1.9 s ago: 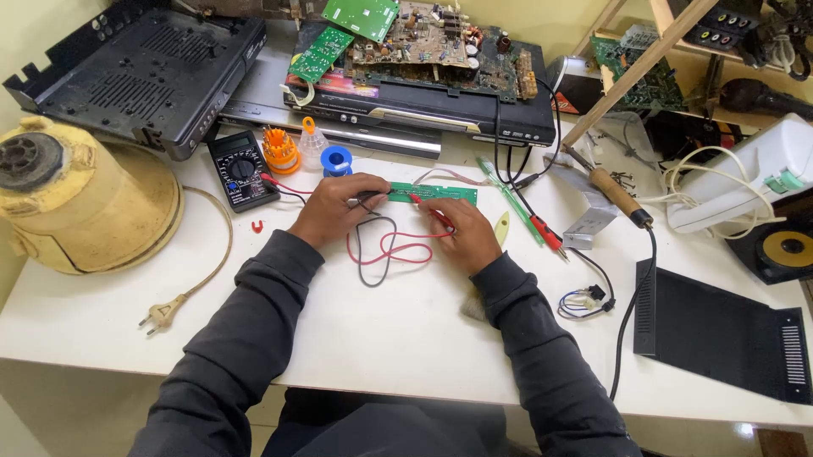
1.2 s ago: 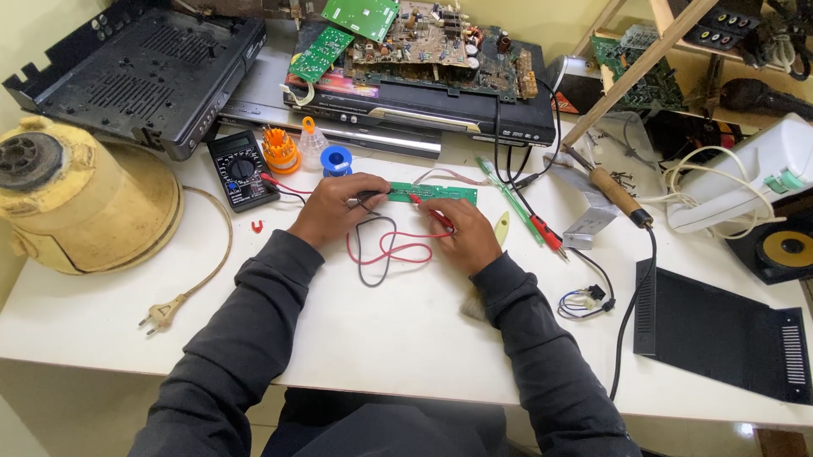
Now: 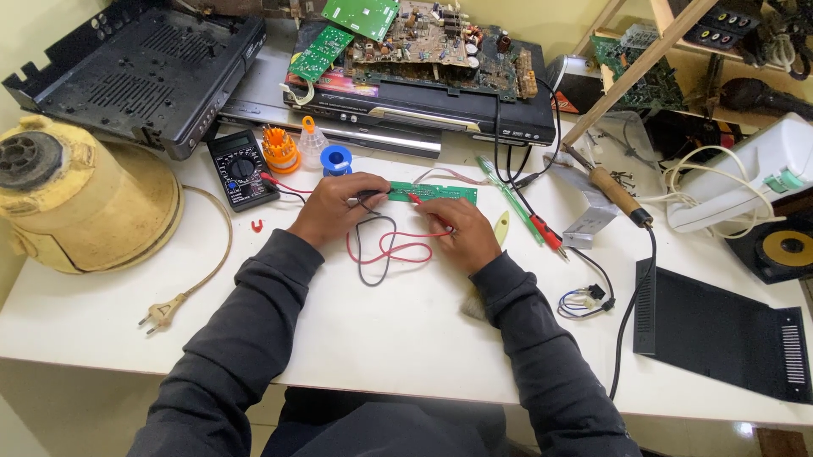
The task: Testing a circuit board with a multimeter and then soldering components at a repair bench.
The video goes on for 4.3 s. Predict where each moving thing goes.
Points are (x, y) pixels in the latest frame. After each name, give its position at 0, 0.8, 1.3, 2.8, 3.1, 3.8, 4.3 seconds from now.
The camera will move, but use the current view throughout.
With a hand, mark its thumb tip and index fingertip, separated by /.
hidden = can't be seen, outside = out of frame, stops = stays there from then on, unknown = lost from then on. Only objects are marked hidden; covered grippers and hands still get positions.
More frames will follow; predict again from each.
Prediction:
red multimeter probe: (428, 208) (428, 209) (430, 205) (414, 203) stops
black multimeter probe: (365, 196) (365, 195) (365, 195) (356, 182) stops
left hand: (382, 196)/(392, 187) (382, 197)/(392, 187) (383, 193)/(391, 186) (375, 178)/(372, 178) stops
right hand: (433, 217)/(418, 209) (432, 217)/(418, 209) (432, 215)/(419, 204) (415, 208)/(403, 194) (414, 212)/(401, 197) stops

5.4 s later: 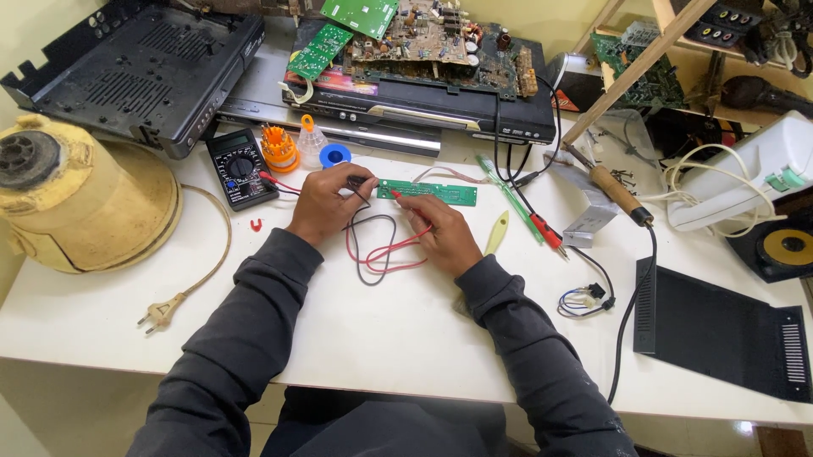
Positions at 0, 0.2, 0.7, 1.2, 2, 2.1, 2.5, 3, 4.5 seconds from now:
red multimeter probe: (410, 204) (410, 204) (410, 205) (409, 206) (407, 207) (407, 207) (407, 206) (407, 207) (501, 178)
right hand: (412, 211)/(399, 198) (412, 211)/(399, 197) (412, 212)/(400, 201) (412, 213)/(398, 200) (408, 214)/(395, 203) (409, 214)/(395, 202) (409, 214)/(394, 201) (409, 214)/(394, 202) (495, 178)/(491, 170)

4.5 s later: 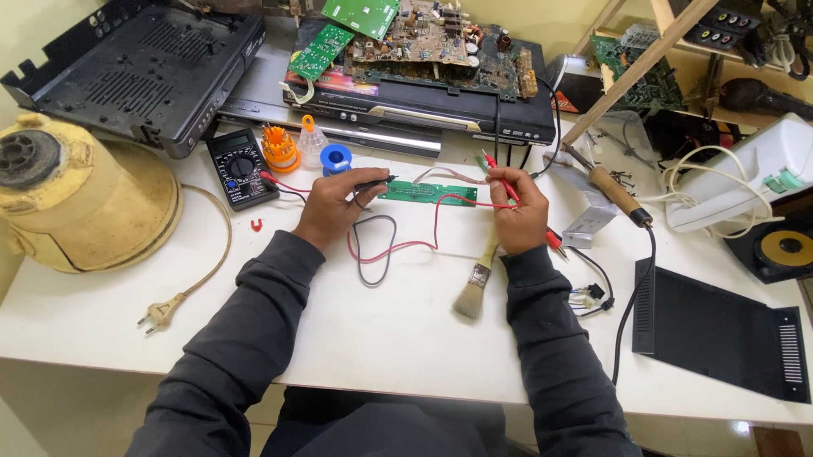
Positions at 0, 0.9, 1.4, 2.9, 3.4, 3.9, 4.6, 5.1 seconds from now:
red multimeter probe: (502, 179) (495, 184) (493, 182) (452, 204) (452, 204) (451, 202) (431, 206) (429, 205)
right hand: (496, 178)/(491, 171) (488, 186)/(485, 177) (487, 183)/(483, 174) (449, 203)/(439, 194) (448, 204)/(440, 196) (448, 204)/(440, 194) (429, 209)/(418, 193) (428, 211)/(416, 194)

